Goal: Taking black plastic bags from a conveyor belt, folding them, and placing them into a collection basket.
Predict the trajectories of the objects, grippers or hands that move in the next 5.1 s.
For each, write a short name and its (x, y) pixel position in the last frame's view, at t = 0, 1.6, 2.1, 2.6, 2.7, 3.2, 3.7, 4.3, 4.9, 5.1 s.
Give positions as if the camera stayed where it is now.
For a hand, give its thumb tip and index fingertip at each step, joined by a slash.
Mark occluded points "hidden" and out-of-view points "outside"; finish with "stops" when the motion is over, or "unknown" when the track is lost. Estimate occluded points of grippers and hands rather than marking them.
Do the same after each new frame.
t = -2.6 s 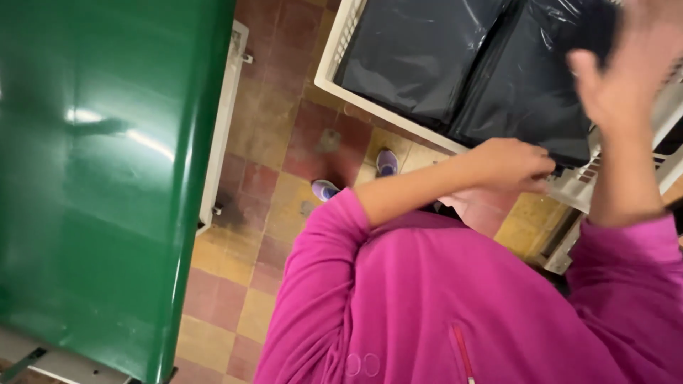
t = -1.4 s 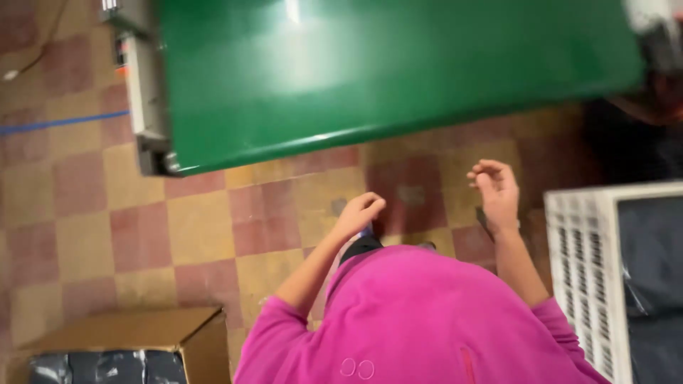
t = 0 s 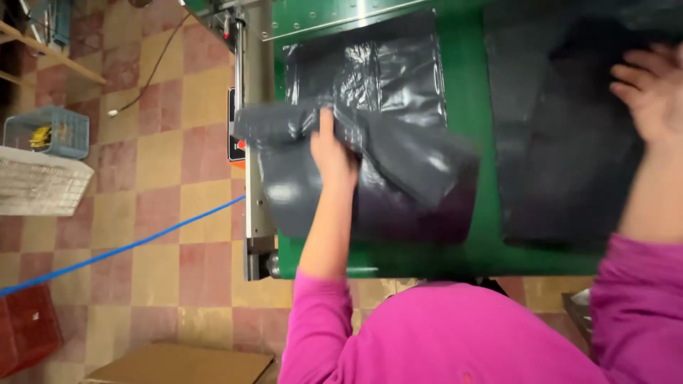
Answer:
black plastic bag stack: (363, 149) (376, 126) (376, 120) (386, 161) (387, 166) (428, 211) (438, 203) (407, 167) stops
black plastic bag stack: (576, 128) (509, 42) (509, 42) (509, 42) (509, 42) (509, 42) (509, 42) (566, 109) (563, 98) (561, 96)
left hand: (326, 110)/(336, 110) (387, 118)/(374, 95) (321, 88)/(356, 97) (299, 145)/(299, 141) (312, 177)/(294, 162) (386, 267)/(383, 258) (385, 184)/(370, 187) (487, 94)/(475, 67) (471, 56)/(454, 61) (476, 53)/(457, 52)
right hand: (665, 49)/(637, 52) (424, 39)/(427, 21) unknown

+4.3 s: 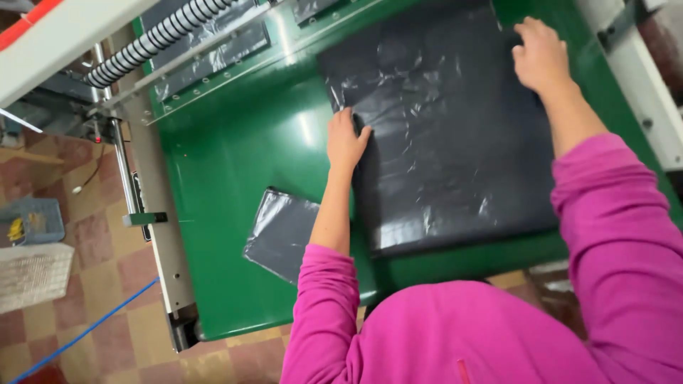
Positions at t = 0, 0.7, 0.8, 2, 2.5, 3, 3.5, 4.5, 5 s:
black plastic bag stack: (286, 235) (286, 235) (286, 235) (286, 235) (286, 235) (286, 235) (286, 235) (337, 288) outside
black plastic bag stack: (443, 128) (445, 111) (443, 110) (465, 171) (496, 185) (529, 171) (491, 261) (340, 295) outside
left hand: (369, 128)/(348, 107) (348, 92)/(336, 100) (349, 91)/(332, 93) (397, 211)/(377, 187) (476, 237)/(470, 227) (479, 142)/(465, 144) (435, 247)/(433, 230) (302, 287)/(302, 277) outside
right hand: (517, 51)/(518, 31) (482, 7)/outside (475, 12)/outside (555, 203)/(538, 198) (478, 254)/(467, 235) (557, 226)/(545, 226) (524, 227)/(522, 204) (361, 282)/(367, 236) outside

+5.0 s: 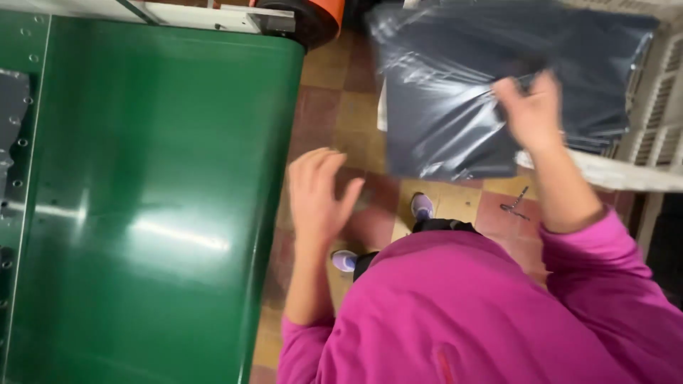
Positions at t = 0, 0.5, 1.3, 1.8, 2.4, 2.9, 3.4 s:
black plastic bag stack: (470, 101) (460, 60) hidden hidden hidden hidden hidden
black plastic bag stack: (470, 94) (464, 51) (413, 82) (397, 160) hidden hidden hidden
left hand: (354, 180)/(337, 158) (409, 144)/(403, 131) (420, 144)/(410, 122) (246, 332)/(248, 327) outside/(200, 372) outside/(195, 370) outside
right hand: (492, 84)/(496, 76) (498, 50)/(509, 35) (409, 34)/outside (249, 205)/(243, 195) (231, 226)/(234, 223) (237, 192)/(241, 186) (4, 89)/outside

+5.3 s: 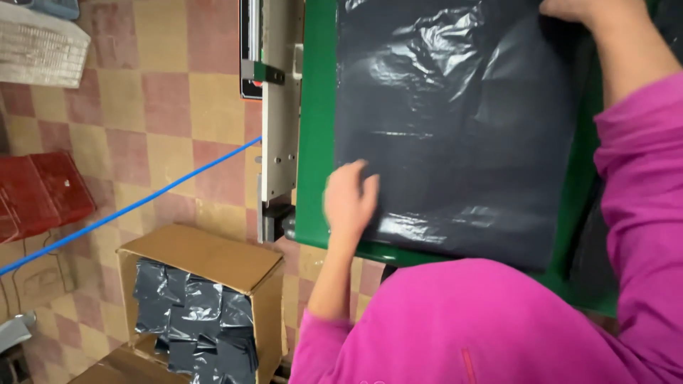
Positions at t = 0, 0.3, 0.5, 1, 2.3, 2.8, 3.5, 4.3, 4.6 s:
black plastic bag stack: (459, 128) (460, 177) (457, 232) (471, 255) (460, 218) (446, 187) stops
black plastic bag stack: (598, 256) (598, 256) (598, 256) (598, 256) (598, 256) (598, 256) outside outside outside
left hand: (375, 180)/(364, 166) (393, 137)/(420, 137) (334, 133)/(383, 134) (395, 175)/(376, 147) (407, 188)/(390, 188) (547, 143)/(563, 115) (591, 23)/outside (612, 81)/(628, 83) (545, 89)/(562, 101)

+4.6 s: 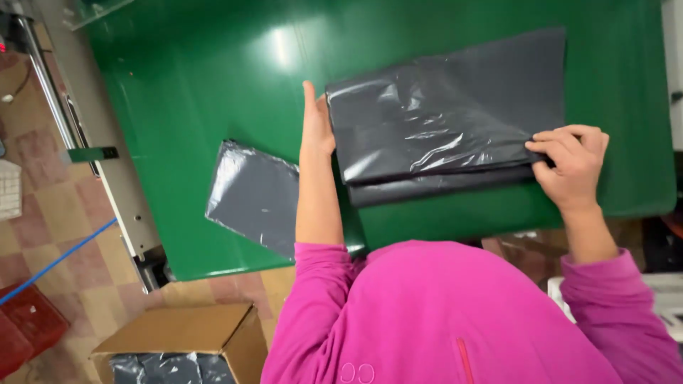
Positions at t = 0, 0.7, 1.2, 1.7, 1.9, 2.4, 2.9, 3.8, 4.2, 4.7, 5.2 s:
black plastic bag stack: (258, 198) (258, 198) (258, 198) (258, 198) (258, 198) (288, 206) (265, 255) outside (626, 378) hidden hidden
black plastic bag stack: (448, 117) (460, 123) (504, 128) (510, 142) (501, 206) (286, 199) (263, 254) (628, 376) (631, 374) outside hidden
left hand: (305, 83)/(344, 83) (416, 202)/(415, 196) (451, 94)/(437, 107) (468, 128)/(458, 124) (402, 244)/(391, 231) (235, 184)/(220, 183) (232, 241)/(219, 229) outside outside outside (309, 292)/(315, 289)
right hand: (541, 153)/(534, 149) (426, 206)/(421, 176) (532, 185)/(520, 184) (536, 190)/(528, 180) (494, 207)/(504, 179) (324, 225)/(330, 203) (290, 252)/(295, 207) outside (628, 378)/(646, 373) outside (427, 267)/(425, 250)

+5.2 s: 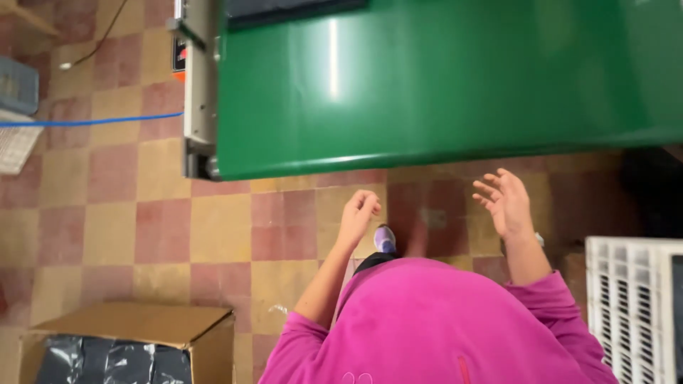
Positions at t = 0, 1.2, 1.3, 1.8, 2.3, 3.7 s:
black plastic bag stack: (293, 9) (298, 27) (301, 14) (311, 36) (305, 37) (331, 40)
left hand: (375, 198)/(378, 201) outside outside (234, 108)/(230, 114) (229, 102)/(223, 107) outside/(296, 13)
right hand: (505, 177)/(499, 170) outside (397, 46)/(391, 50) (391, 96)/(395, 100) (377, 8)/(385, 13) unknown

